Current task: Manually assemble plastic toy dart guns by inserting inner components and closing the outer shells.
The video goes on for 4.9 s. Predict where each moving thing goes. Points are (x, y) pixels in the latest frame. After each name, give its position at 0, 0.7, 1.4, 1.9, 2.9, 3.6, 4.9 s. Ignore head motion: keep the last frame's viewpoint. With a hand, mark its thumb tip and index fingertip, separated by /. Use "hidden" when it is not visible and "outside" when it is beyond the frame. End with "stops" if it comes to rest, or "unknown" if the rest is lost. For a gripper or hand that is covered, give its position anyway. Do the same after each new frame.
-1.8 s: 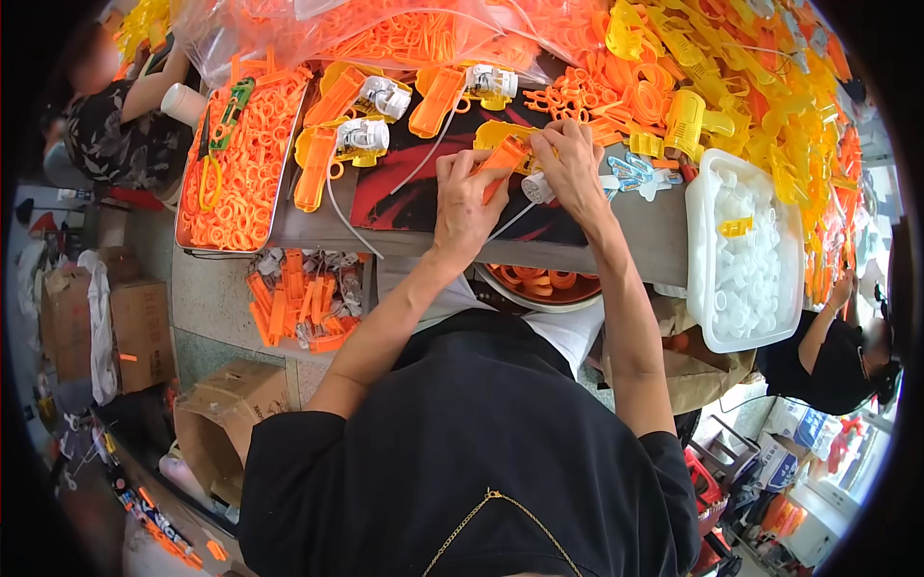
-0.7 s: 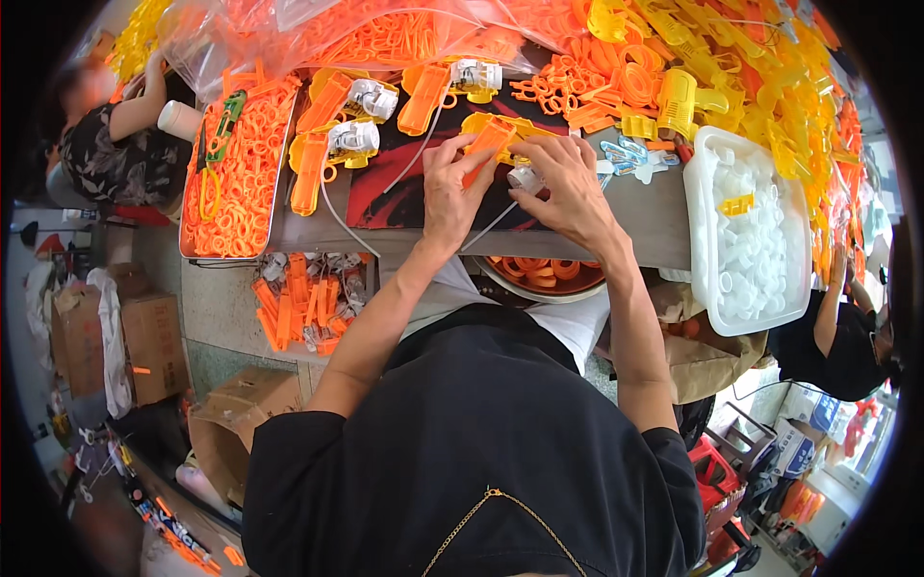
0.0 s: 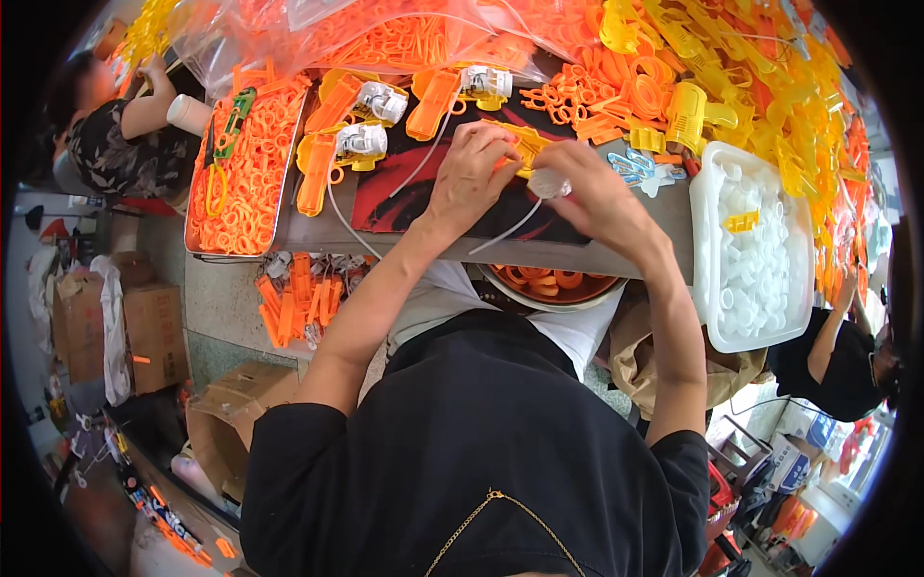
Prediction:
yellow toy gun shell half: (525, 141) (518, 147) (523, 172) (513, 170) (515, 172) (530, 156) (517, 158)
orange battery grip piece: (501, 153) (495, 152) (455, 191) hidden hidden (458, 179) (449, 190)
white motor mechanism with tube: (549, 182) (546, 156) (524, 138) (518, 137) (536, 150) (522, 126) (533, 140)
left hand: (515, 168)/(512, 153) (513, 175)/(516, 163) (517, 152)/(534, 120) (512, 154)/(531, 117) (511, 157)/(547, 124) (513, 143)/(532, 105) (515, 148)/(527, 129)
right hand: (552, 195)/(538, 168) (545, 178)/(571, 198) (535, 174)/(555, 170) (520, 160)/(528, 155) (526, 163)/(545, 149) (520, 184)/(557, 121) (519, 173)/(552, 124)

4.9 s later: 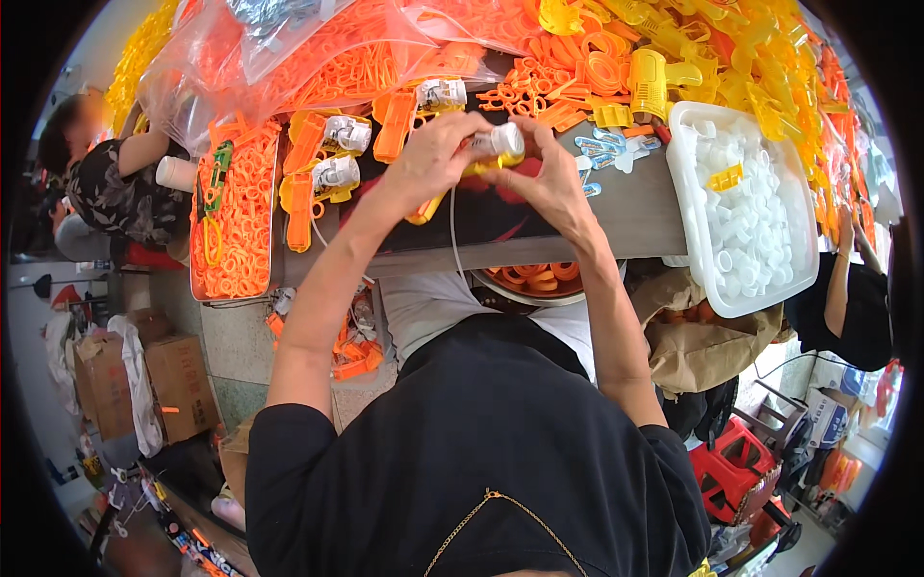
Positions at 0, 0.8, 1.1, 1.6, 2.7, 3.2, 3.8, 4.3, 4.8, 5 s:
yellow toy gun shell half: (484, 163) (462, 145) (463, 147) (465, 149) (474, 143) (474, 146) (454, 145) (429, 156) (393, 139) (393, 139)
orange battery grip piece: (424, 206) (449, 162) (450, 200) (456, 203) (450, 199) (456, 163) (439, 173) (424, 181) (388, 158) (388, 158)
white motor mechanism with tube: (498, 143) (495, 148) (495, 150) (497, 151) (503, 153) (486, 151) (486, 154) (461, 161) (427, 132) (427, 132)
orange ring trigger: hidden (542, 104) hidden hidden (473, 182) (469, 190) hidden hidden hidden hidden
left hand: (480, 154)/(487, 133) (480, 179)/(461, 164) (467, 166)/(454, 157) (467, 170)/(456, 157) (472, 161)/(458, 145) (482, 165)/(469, 157) (474, 175)/(483, 155) (453, 207)/(450, 166) (442, 216)/(434, 185) (438, 220)/(432, 197)
right hand: (488, 177)/(512, 123) (531, 102)/(544, 89) (521, 210)/(528, 200) (537, 226)/(533, 201) (478, 218)/(470, 189) (503, 178)/(495, 148) (496, 174)/(492, 149) (472, 184)/(470, 149) (511, 155)/(512, 132) (573, 79)/(574, 70)

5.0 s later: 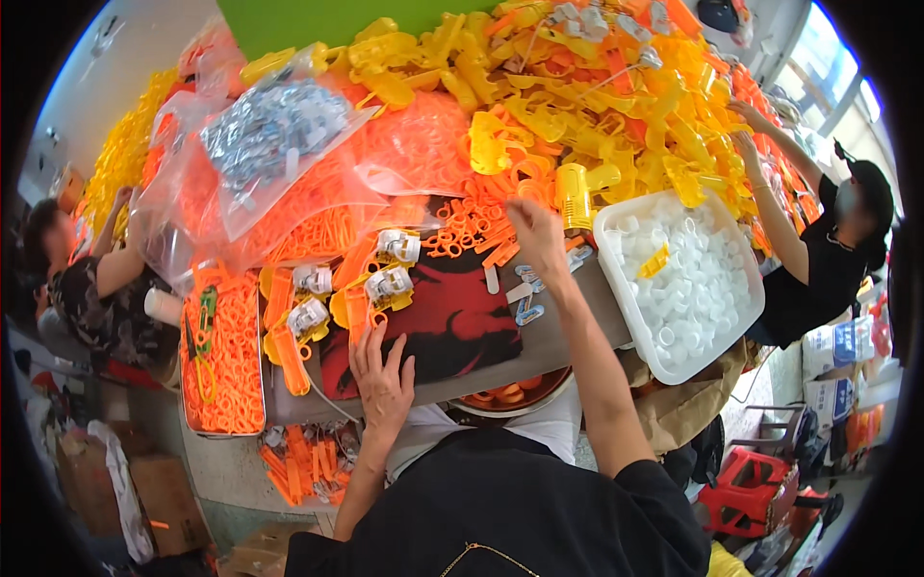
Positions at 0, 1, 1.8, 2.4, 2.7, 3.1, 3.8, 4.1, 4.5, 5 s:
yellow toy gun shell half: (361, 293) (361, 293) (361, 293) (361, 293) (379, 299) (451, 280) (548, 165) hidden hidden hidden
orange battery grip piece: (357, 313) (357, 313) (357, 313) (357, 313) (374, 317) (444, 295) (524, 155) (528, 188) stops
white motor mechanism with tube: (387, 286) (387, 286) (387, 286) (387, 286) (411, 304) (483, 287) (562, 151) (562, 165) stops
orange ring trigger: hidden hidden hidden (382, 315) (423, 313) (463, 310) hidden hidden hidden hidden
yellow toy gun shell half: hidden (603, 171) (589, 157) hidden hidden hidden hidden hidden hidden hidden
yellow toy gun shell half: hidden hidden (666, 133) (666, 164) (668, 250) (673, 283) (567, 330) (438, 317) (393, 310) (412, 308)
left hand: (410, 359)/(402, 338) (398, 362)/(392, 342) (399, 361)/(395, 342) (403, 352)/(396, 326) (385, 363)/(394, 328) (449, 338)/(460, 303) (541, 188)/(546, 161) (497, 232)/(506, 212) (319, 466)/(315, 458) (310, 404)/(300, 387)
right hand: (510, 211)/(511, 201) (619, 172)/(625, 161) (688, 145)/(690, 127) (722, 180)/(724, 165) (712, 271)/(714, 253) (713, 304)/(715, 288) (615, 320)/(612, 310) (477, 302)/(477, 290) (423, 334)/(416, 304) (436, 330)/(433, 304)

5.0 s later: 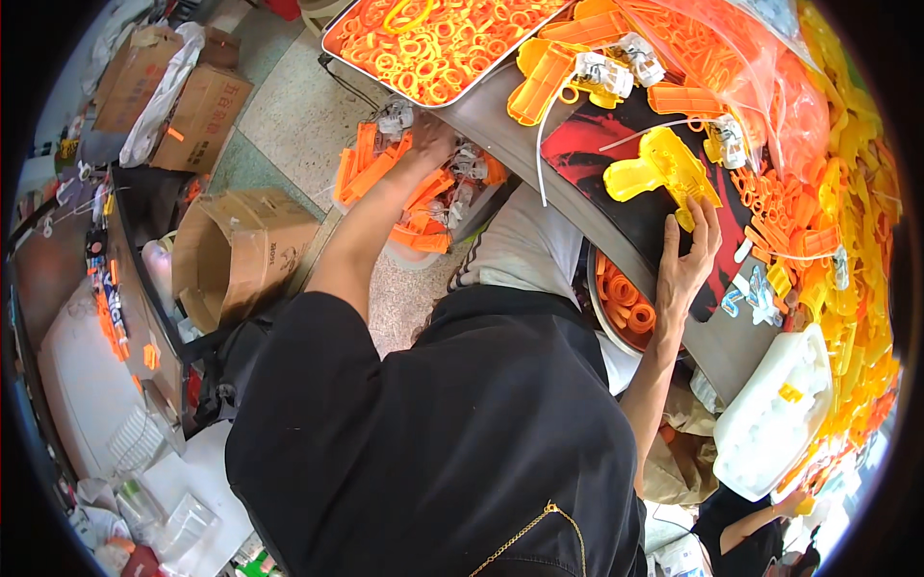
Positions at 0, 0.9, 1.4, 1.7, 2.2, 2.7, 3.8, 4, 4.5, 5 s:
white motor mechanism with tube: hidden (348, 153) (330, 164) (393, 161) (614, 229) (677, 269) (686, 258) stops
orange battery grip piece: hidden hidden (394, 177) (420, 204) (605, 269) (626, 281) (774, 297) stops
left hand: (424, 128)/(430, 105) (362, 159)/(348, 139) (352, 175)/(337, 143) (384, 177)/(383, 120) (575, 237)/(632, 229) (679, 244)/(730, 253) (651, 155)/(657, 128) (653, 152)/(660, 127) (666, 158)/(682, 142) (660, 169)/(660, 160)
right hand: (667, 208)/(686, 187) (507, 248)/(495, 227) (419, 196)/(420, 148) (476, 230)/(477, 207) (646, 205)/(612, 189) (714, 235)/(693, 225) (677, 191)/(674, 194) (682, 199)/(684, 198) (680, 198)/(681, 205) (697, 186)/(706, 180)

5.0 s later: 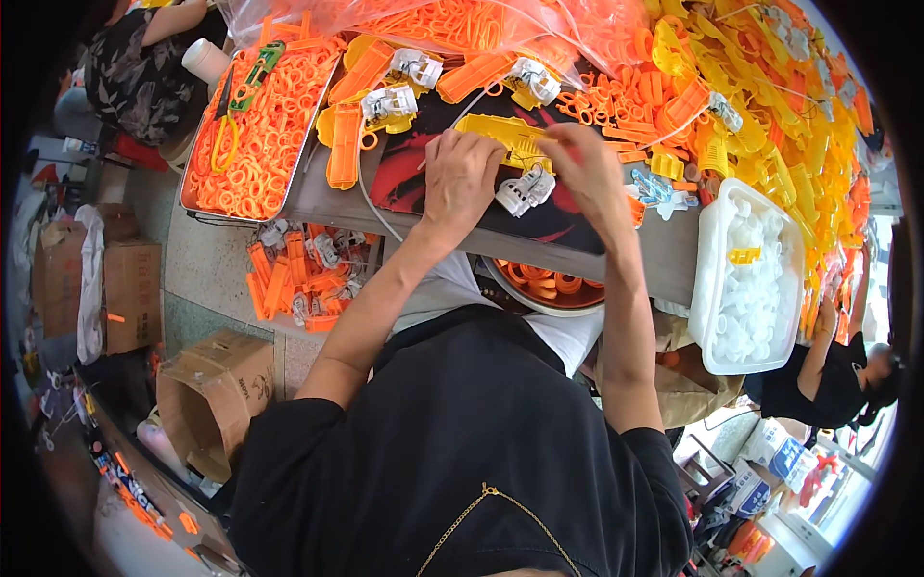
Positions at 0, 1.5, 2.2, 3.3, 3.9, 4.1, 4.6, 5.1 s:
yellow toy gun shell half: (505, 140) (514, 152) (523, 150) (516, 142) (516, 142) (516, 142) (514, 137) (508, 134)
white motor mechanism with tube: (525, 190) (525, 190) (525, 190) (539, 190) (548, 184) (548, 184) (534, 181) (528, 194)
orange battery grip piece: (632, 211) (637, 181) (625, 167) (625, 162) (512, 170) (474, 176) (493, 149) (494, 154)
left hand: (500, 155)/(496, 148) (529, 121)/(527, 115) (538, 154)/(522, 155) (539, 175)/(540, 170) (462, 137)/(474, 133) (484, 172)/(477, 136) (494, 171)/(480, 131) (493, 171)/(485, 134)
right hand: (539, 151)/(550, 140) (640, 203)/(659, 175) (623, 185)/(646, 158) (619, 176)/(636, 157) (504, 223)/(483, 201) (508, 227)/(508, 203) (539, 164)/(549, 158) (525, 143)/(523, 128)

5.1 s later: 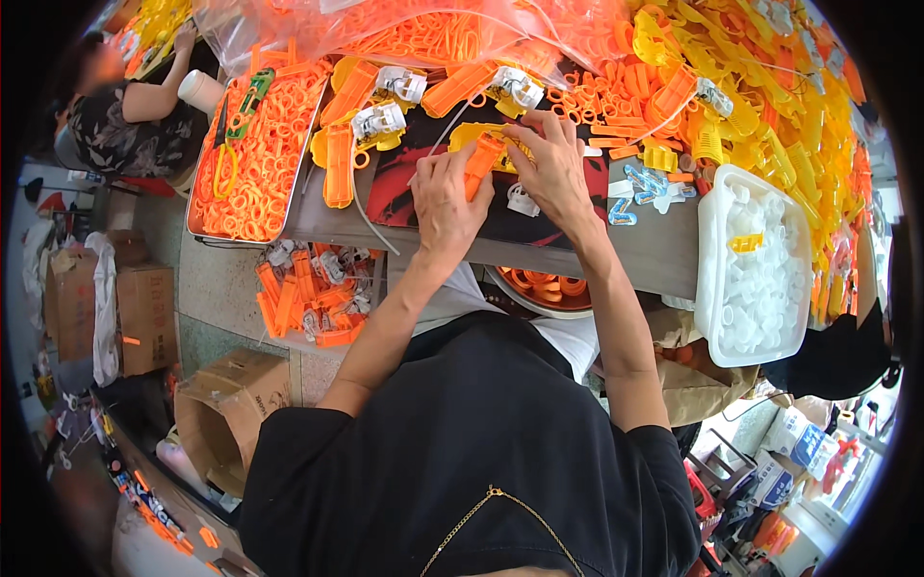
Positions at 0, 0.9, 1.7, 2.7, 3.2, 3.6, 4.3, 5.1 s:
yellow toy gun shell half: (494, 141) (501, 141) (508, 147) (519, 170) (518, 167) (523, 167) (544, 155) (539, 157)
white motor mechanism with tube: (523, 199) (523, 199) (554, 161) (548, 149) (518, 145) (525, 144) (535, 131) (555, 140)
orange battery grip piece: (481, 163) (470, 156) (475, 153) hidden hidden (455, 203) (478, 185) (480, 184)
left hand: (485, 179)/(473, 143) (477, 171)/(464, 141) (478, 171)/(475, 150) (527, 156)/(550, 121) (505, 156)/(522, 123) (506, 155)/(525, 121) (517, 144)/(531, 112) (535, 147)/(555, 119)
right hand: (514, 149)/(511, 134) (512, 177)/(508, 156) (545, 162)/(554, 140) (542, 155)/(560, 147) (544, 194)/(551, 190) (537, 190)/(556, 149) (532, 180)/(565, 125) (535, 171)/(566, 122)

